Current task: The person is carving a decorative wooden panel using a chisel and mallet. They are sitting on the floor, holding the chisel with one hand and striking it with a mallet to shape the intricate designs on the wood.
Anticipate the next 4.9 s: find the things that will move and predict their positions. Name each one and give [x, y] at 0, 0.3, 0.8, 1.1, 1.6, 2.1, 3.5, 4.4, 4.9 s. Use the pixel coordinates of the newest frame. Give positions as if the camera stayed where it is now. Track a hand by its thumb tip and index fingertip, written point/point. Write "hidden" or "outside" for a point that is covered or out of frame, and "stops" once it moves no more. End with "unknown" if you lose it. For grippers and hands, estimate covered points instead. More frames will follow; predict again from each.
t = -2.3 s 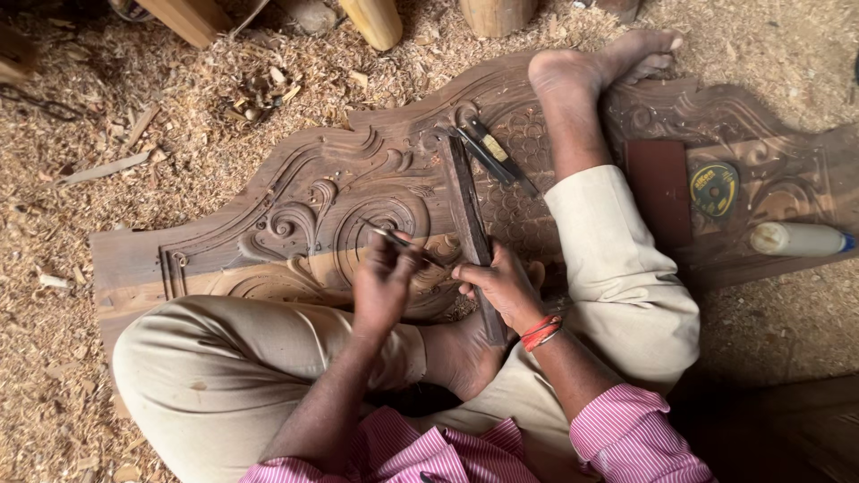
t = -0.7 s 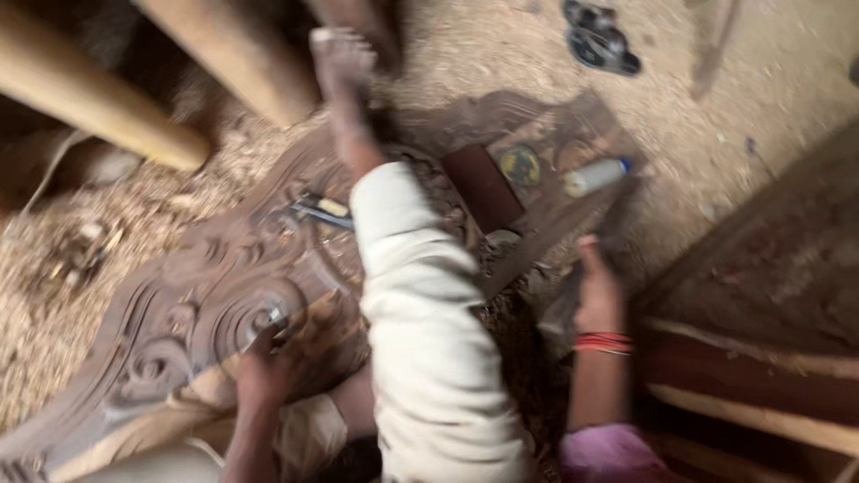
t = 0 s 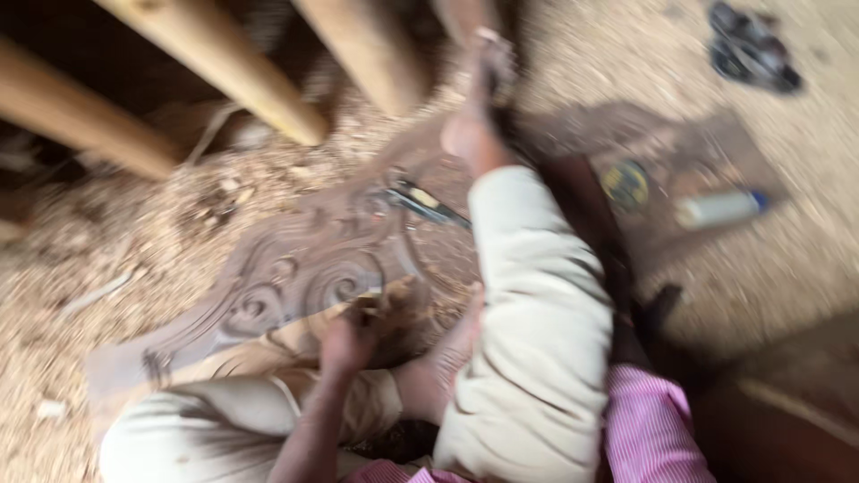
thin metal carving chisel: [372, 307] [397, 306] [404, 321] stops
folded pale sandpaper pad: hidden [610, 265] [411, 267] [350, 268] [334, 265] [300, 279] [330, 233] [312, 247] [308, 256]
left hand: [375, 317]/[373, 303] [397, 321]/[398, 305] [296, 285]/[291, 271] [116, 290]/[121, 276] [151, 267]/[149, 253] [168, 259]/[169, 245] [171, 267]/[170, 253] [173, 262]/[173, 249] [177, 262]/[179, 249]
right hand: [505, 87]/[524, 88] [534, 109]/[532, 116] [413, 274]/[410, 256] [369, 279]/[346, 259] [369, 300]/[322, 258] [343, 306]/[297, 280] [329, 235]/[320, 236] [313, 247]/[308, 247] [308, 251]/[299, 253]

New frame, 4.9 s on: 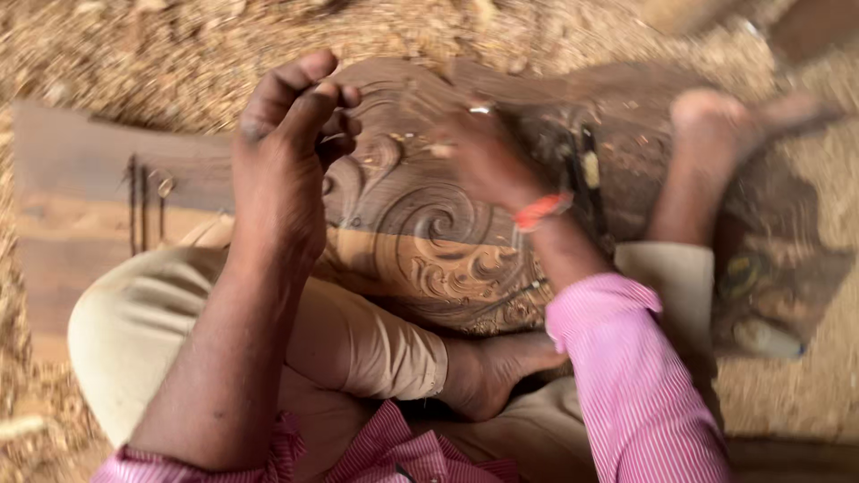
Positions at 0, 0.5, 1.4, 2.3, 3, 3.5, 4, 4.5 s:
folded pale sandpaper pad: [442, 148] [409, 147] [475, 157] [439, 142] [433, 140] [515, 190] [485, 173] [479, 260]
left hand: [323, 94]/[328, 67] [326, 96]/[328, 67] [319, 103]/[326, 80] [334, 97]/[337, 75] [339, 100]/[346, 76] [331, 99]/[334, 77] stops
right hand: [444, 141]/[434, 137] [424, 134]/[417, 128] [479, 157]/[475, 147] [446, 149]/[439, 122] [450, 142]/[445, 133] [510, 191]/[518, 172] [482, 176]/[482, 160] [474, 248]/[471, 228]

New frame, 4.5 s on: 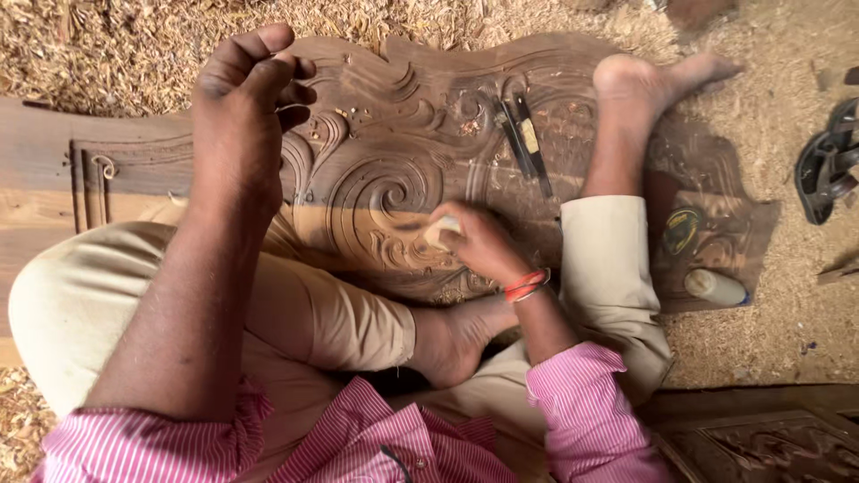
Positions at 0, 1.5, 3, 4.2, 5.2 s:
folded pale sandpaper pad: [443, 233] [433, 195] [412, 157] [376, 136] [344, 166]
left hand: [281, 59]/[286, 35] [384, 239]/[366, 127] [367, 239]/[373, 120] [293, 242]/[335, 112] [257, 226]/[335, 107]
right hand: [437, 222]/[433, 203] [423, 204]/[438, 183] [410, 180]/[417, 147] [382, 179]/[365, 147] [379, 189]/[345, 169]

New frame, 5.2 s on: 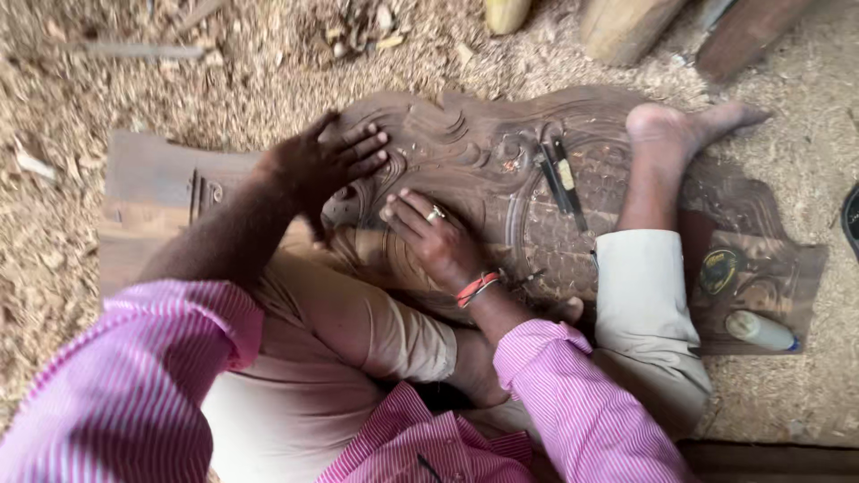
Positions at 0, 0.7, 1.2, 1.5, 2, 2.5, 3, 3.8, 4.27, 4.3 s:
folded pale sandpaper pad: [397, 204] [457, 175] [406, 181] [420, 181] [405, 146] [422, 166] [479, 176] [487, 165] [473, 170] [476, 171]
left hand: [322, 253]/[393, 155] [328, 255]/[382, 169] [377, 261]/[390, 196] [369, 237]/[387, 187] [377, 258]/[388, 190] [371, 271]/[388, 195] [380, 277]/[390, 191] [369, 275]/[393, 190] stops
right hand: [427, 225]/[398, 206] [463, 186]/[454, 157] [408, 180]/[410, 152] [419, 177]/[420, 152] [412, 158]/[415, 137] [428, 169]/[427, 156] [478, 180]/[483, 167] [496, 171]/[486, 161] [485, 175]/[482, 167] [480, 176]/[480, 169]

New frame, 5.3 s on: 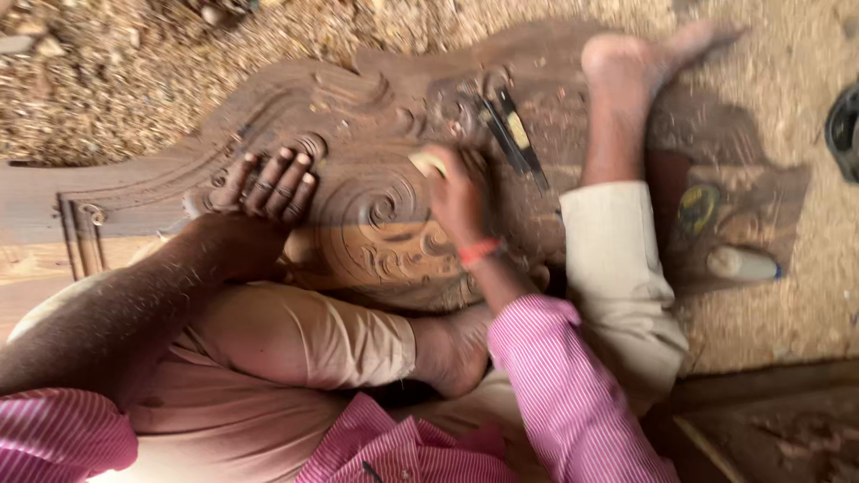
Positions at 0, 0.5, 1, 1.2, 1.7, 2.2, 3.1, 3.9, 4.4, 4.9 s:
folded pale sandpaper pad: [427, 162] [380, 143] [383, 137] [384, 136] [371, 171] [497, 146] [474, 134] [394, 160] [480, 112] [437, 117]
right hand: [426, 168]/[427, 151] [388, 144]/[386, 133] [389, 141]/[380, 131] [392, 149]/[387, 141] [372, 178]/[365, 169] [508, 144]/[502, 134] [474, 136]/[470, 124] [399, 165]/[398, 149] [480, 118]/[482, 97] [442, 114]/[423, 114]

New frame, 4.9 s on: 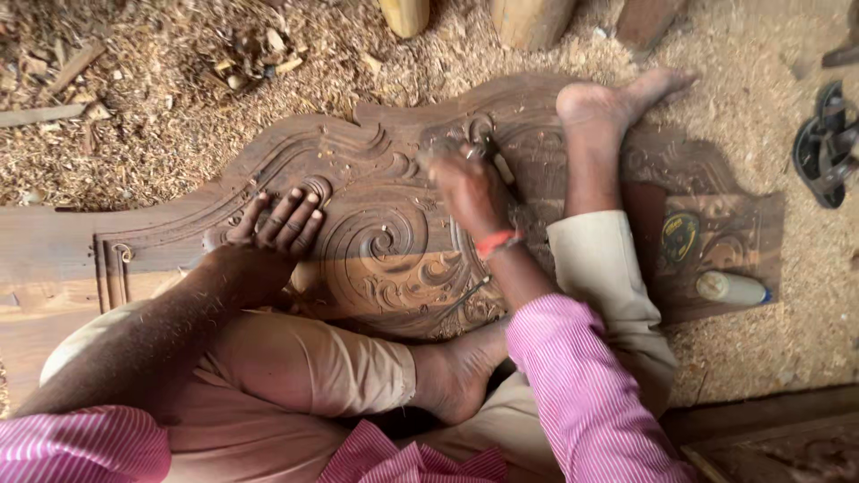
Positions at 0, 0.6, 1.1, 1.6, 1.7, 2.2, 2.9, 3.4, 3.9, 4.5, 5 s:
folded pale sandpaper pad: [431, 160] [419, 146] [484, 220] [463, 235] [465, 216] [431, 214] [457, 213] [461, 211] [460, 237] [430, 253] [448, 243]
left hand: [298, 312]/[316, 211] [300, 312]/[318, 211] [318, 277]/[309, 189] [426, 316]/[397, 296] [424, 290]/[387, 254] [415, 289]/[410, 256] [406, 299]/[394, 247] [404, 299]/[395, 248] [406, 298]/[395, 248] [402, 296]/[391, 250] [400, 293]/[372, 267]
right hand: [435, 157]/[419, 158] [425, 142]/[421, 142] [487, 222]/[489, 204] [467, 237]/[473, 217] [460, 224]/[468, 202] [435, 218]/[428, 200] [458, 215]/[459, 200] [459, 209]/[465, 205] [462, 229]/[468, 222] [435, 240]/[440, 234] [442, 240]/[447, 244]

